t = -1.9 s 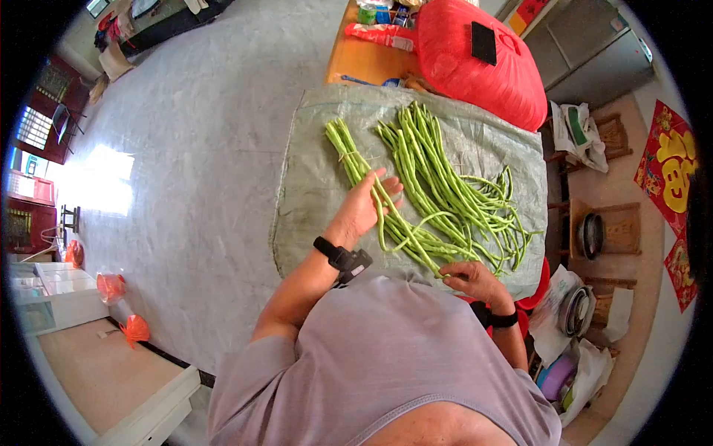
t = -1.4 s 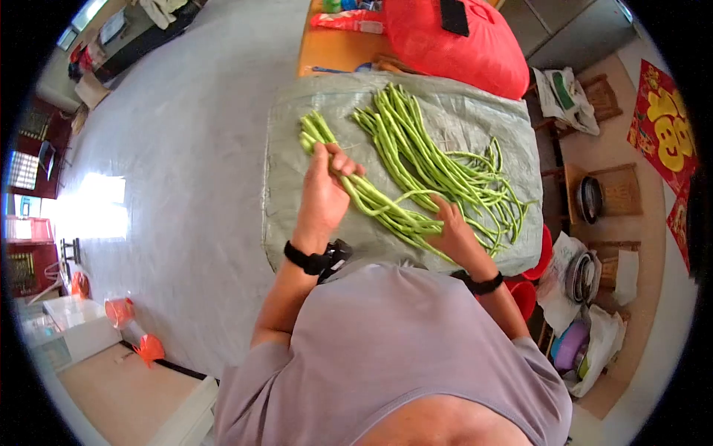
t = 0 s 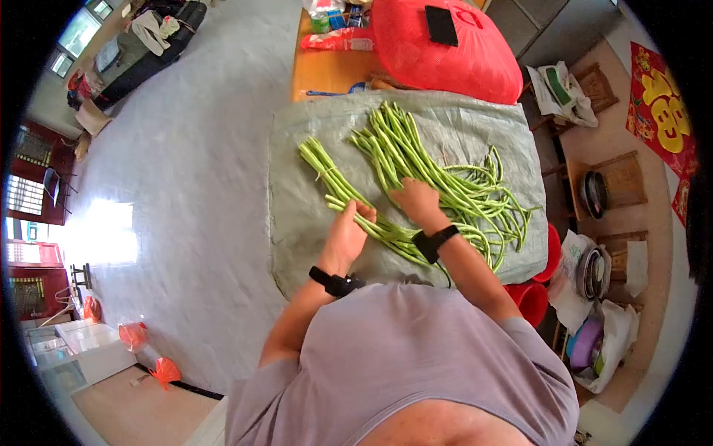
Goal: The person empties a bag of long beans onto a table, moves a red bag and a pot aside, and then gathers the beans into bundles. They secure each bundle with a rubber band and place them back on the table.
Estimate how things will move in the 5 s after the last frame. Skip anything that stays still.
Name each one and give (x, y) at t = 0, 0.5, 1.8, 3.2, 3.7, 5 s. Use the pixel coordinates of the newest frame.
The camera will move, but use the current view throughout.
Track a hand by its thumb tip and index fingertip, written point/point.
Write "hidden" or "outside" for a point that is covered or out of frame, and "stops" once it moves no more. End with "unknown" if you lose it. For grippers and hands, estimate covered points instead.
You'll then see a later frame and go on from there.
left hand: (351, 201)/(359, 204) (351, 205)/(363, 204) (363, 197)/(384, 193) (358, 202)/(365, 204) (361, 202)/(363, 201) (361, 200)/(367, 195)
right hand: (394, 196)/(406, 186) (394, 183)/(404, 178) (381, 227)/(385, 218) (393, 208)/(394, 203) (391, 197)/(399, 186) (406, 231)/(402, 222)

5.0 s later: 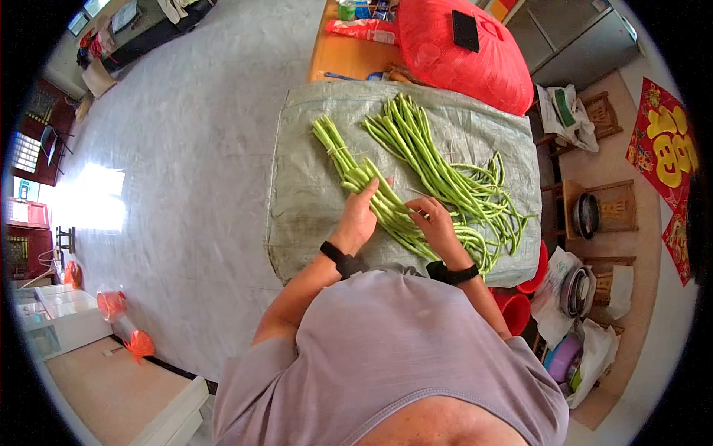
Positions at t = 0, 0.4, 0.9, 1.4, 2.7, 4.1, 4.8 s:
bunch of long beans: (401, 219) (406, 210) (423, 205) (496, 209) (434, 185) (391, 211) (396, 204)
left hand: (374, 179)/(379, 175) (388, 170)/(395, 173) (429, 171)/(431, 177) (550, 188)/(540, 198) (317, 117)/(332, 122) (365, 171)/(367, 177) (376, 163)/(382, 155)
right hand: (412, 216)/(409, 207) (401, 223)/(421, 181) (416, 219)/(425, 193) (473, 222)/(483, 207) (547, 215)/(555, 206) (407, 165)/(416, 155) (404, 186)/(411, 174)

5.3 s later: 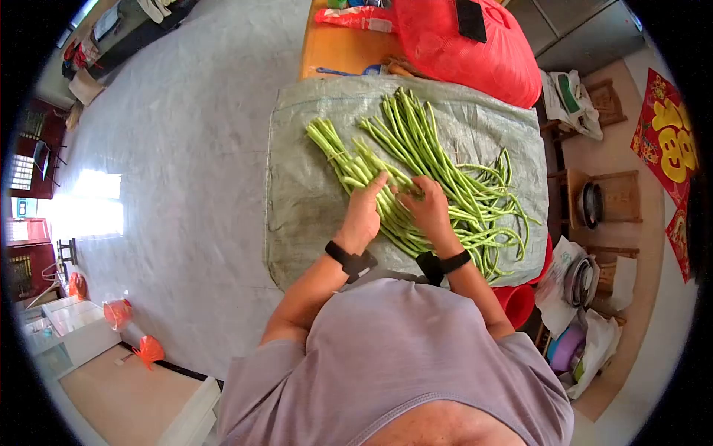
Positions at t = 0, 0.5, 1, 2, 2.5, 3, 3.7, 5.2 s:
left hand: (381, 175)/(384, 170) (376, 179)/(380, 177) (385, 179)/(390, 179) (378, 189)/(380, 177) (377, 181)/(380, 178) (379, 182)/(380, 180) (369, 186)/(372, 193) (382, 188)/(389, 178)
right hand: (403, 195)/(413, 183) (424, 178)/(428, 172) (407, 188)/(412, 180) (424, 213)/(428, 205) (429, 206)/(431, 194) (423, 220)/(423, 207) (485, 201)/(490, 196) (413, 207)/(413, 196)

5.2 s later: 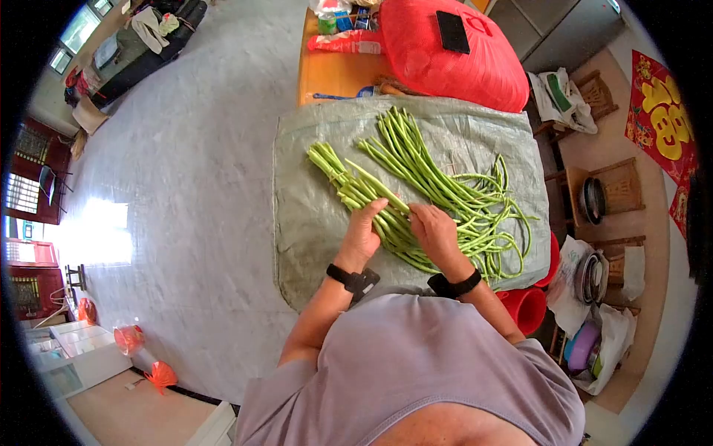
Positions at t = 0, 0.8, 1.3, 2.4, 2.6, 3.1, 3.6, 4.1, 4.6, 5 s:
bunch of long beans: (399, 229) (399, 224) (400, 231) (424, 250) (433, 255) (432, 263) (425, 245) (434, 242) (449, 265) (333, 349)
pile of loose long beans: (432, 181) (432, 181) (432, 181) (432, 181) (432, 181) (432, 181) (432, 181) (432, 181) (432, 181) (450, 183)
left hand: (382, 202)/(388, 193) (379, 195)/(380, 187) (376, 199)/(380, 192) (377, 215)/(379, 221) (389, 223)/(389, 224) (406, 234)/(402, 228) (393, 221)/(396, 212) (411, 217)/(414, 219) (362, 247)/(361, 248) (231, 405)/(208, 399)
right hand: (413, 218)/(412, 207) (416, 223)/(415, 215) (420, 230)/(418, 221) (644, 213)/(646, 200) (634, 182)/(641, 173) (430, 278)/(430, 219) (425, 264)/(423, 223) (445, 259)/(443, 230) (487, 247)/(485, 218) (485, 209)/(485, 181)

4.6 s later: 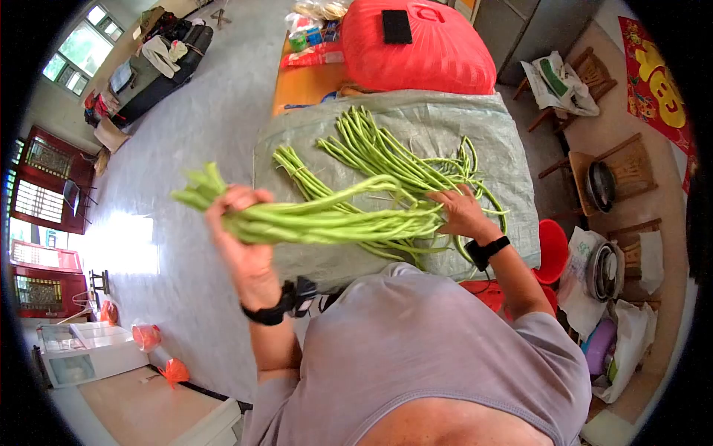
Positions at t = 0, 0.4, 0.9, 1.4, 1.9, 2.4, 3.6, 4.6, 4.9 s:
bunch of long beans: (317, 223) (209, 278) (196, 295) (206, 293) (208, 289) (216, 292) (297, 214) (342, 204) (380, 191)
pile of loose long beans: (410, 171) (414, 173) (409, 167) (443, 147) (478, 168) (481, 173) stops
short single green bean: hidden hidden (341, 154) (341, 154) (341, 154) (339, 156) (269, 156) (370, 150) (415, 142)
thin pale tying band: hidden hidden hidden (435, 169) (435, 169) (435, 169) hidden (453, 184) (490, 150)
left hand: (222, 200)/(223, 201) (130, 281)/(122, 276) (107, 314)/(106, 315) (114, 312)/(114, 311) (120, 292)/(120, 290) (105, 281)/(102, 259) (279, 170)/(290, 162) (358, 190)/(357, 185) (397, 184)/(396, 181)
right hand: (440, 229)/(432, 198) (433, 189)/(430, 161) (406, 184)/(404, 144) (450, 159)/(448, 135) (480, 182)/(486, 156) (368, 169)/(365, 162) (323, 199)/(322, 181) (455, 176)/(455, 181) (508, 135)/(505, 140)

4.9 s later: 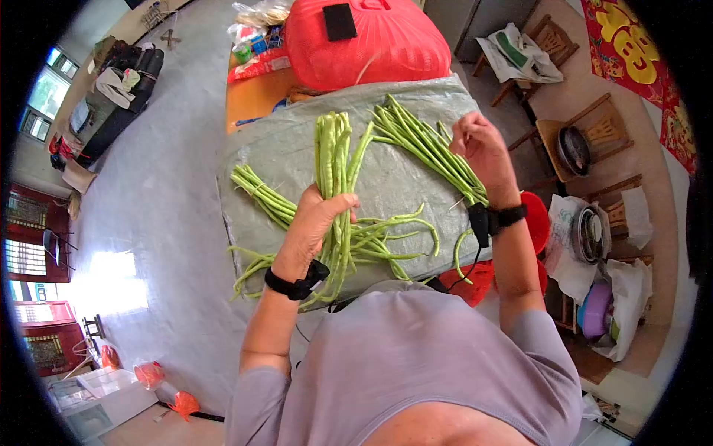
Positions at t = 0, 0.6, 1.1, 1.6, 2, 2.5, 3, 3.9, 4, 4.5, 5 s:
bunch of long beans: (336, 206) (331, 218) (345, 219) (348, 219) (337, 223) (329, 237) (330, 240) (356, 225) (360, 226) (371, 231) (364, 227)
short single green bean: (358, 158) (318, 177) (326, 189) (316, 196) (302, 199) hidden hidden hidden hidden hidden hidden
thin pale tying band: (451, 139) (377, 194) (382, 229) (334, 185) (346, 222) (338, 236) (336, 245) (363, 227) (366, 227) (378, 235) (371, 232)
left hand: (353, 197)/(353, 192) (352, 210)/(353, 192) (367, 210)/(361, 201) (337, 199)/(357, 216) (315, 206)/(353, 222) (316, 213)/(350, 230) (314, 208)/(344, 218) (342, 208)/(365, 215) (346, 209)/(371, 218) (357, 212)/(377, 216) (354, 211)/(372, 214)
right hand: (469, 122)/(466, 128) (386, 207)/(388, 213) (379, 239)/(384, 248) (371, 187)/(365, 198) (333, 192)/(323, 191) (329, 211)/(317, 204) (336, 215)/(330, 209) (371, 199)/(364, 209) (372, 200)/(365, 210) (386, 223)/(380, 226) (377, 215)/(385, 226)

